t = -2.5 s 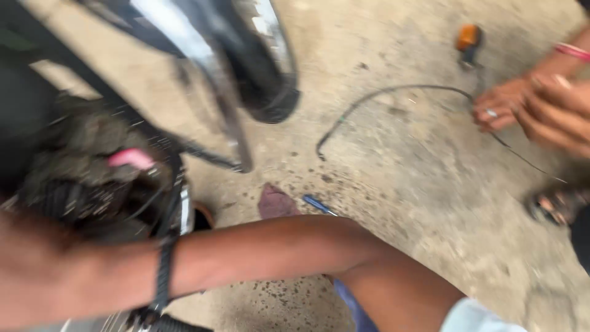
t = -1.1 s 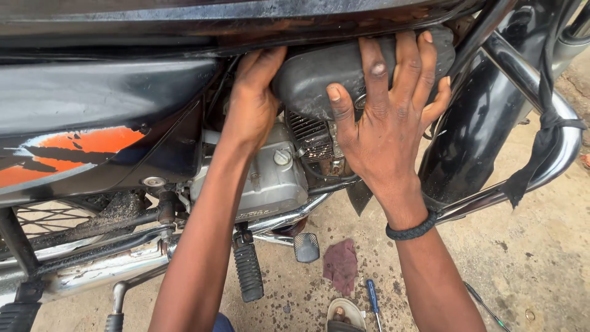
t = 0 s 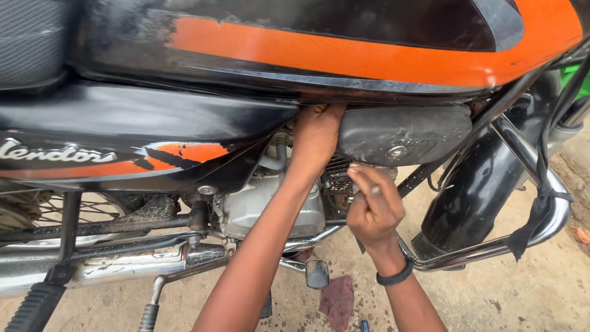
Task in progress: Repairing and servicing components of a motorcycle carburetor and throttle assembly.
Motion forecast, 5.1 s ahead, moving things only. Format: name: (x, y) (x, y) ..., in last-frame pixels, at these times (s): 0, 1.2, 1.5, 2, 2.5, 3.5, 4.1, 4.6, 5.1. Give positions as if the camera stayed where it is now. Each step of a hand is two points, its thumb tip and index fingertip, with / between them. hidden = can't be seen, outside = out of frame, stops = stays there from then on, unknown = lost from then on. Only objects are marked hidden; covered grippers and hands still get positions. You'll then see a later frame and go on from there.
left hand: (343, 100)/(350, 99) (341, 116)/(342, 105) (330, 116)/(346, 112) (327, 128)/(339, 123) (331, 128)/(336, 121) unknown
right hand: (369, 188)/(355, 171) (345, 159)/(349, 112) (348, 156)/(353, 115) (353, 160)/(360, 143) (353, 161)/(357, 121) unknown

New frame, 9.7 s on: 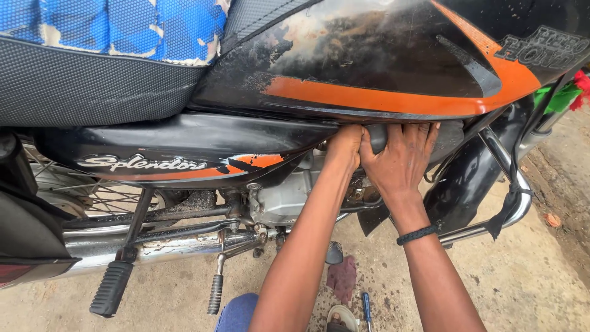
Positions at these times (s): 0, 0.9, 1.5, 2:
right hand: (363, 133)/(388, 111) (365, 133)/(388, 114) (449, 147)/(443, 134) (443, 176)/(467, 159)

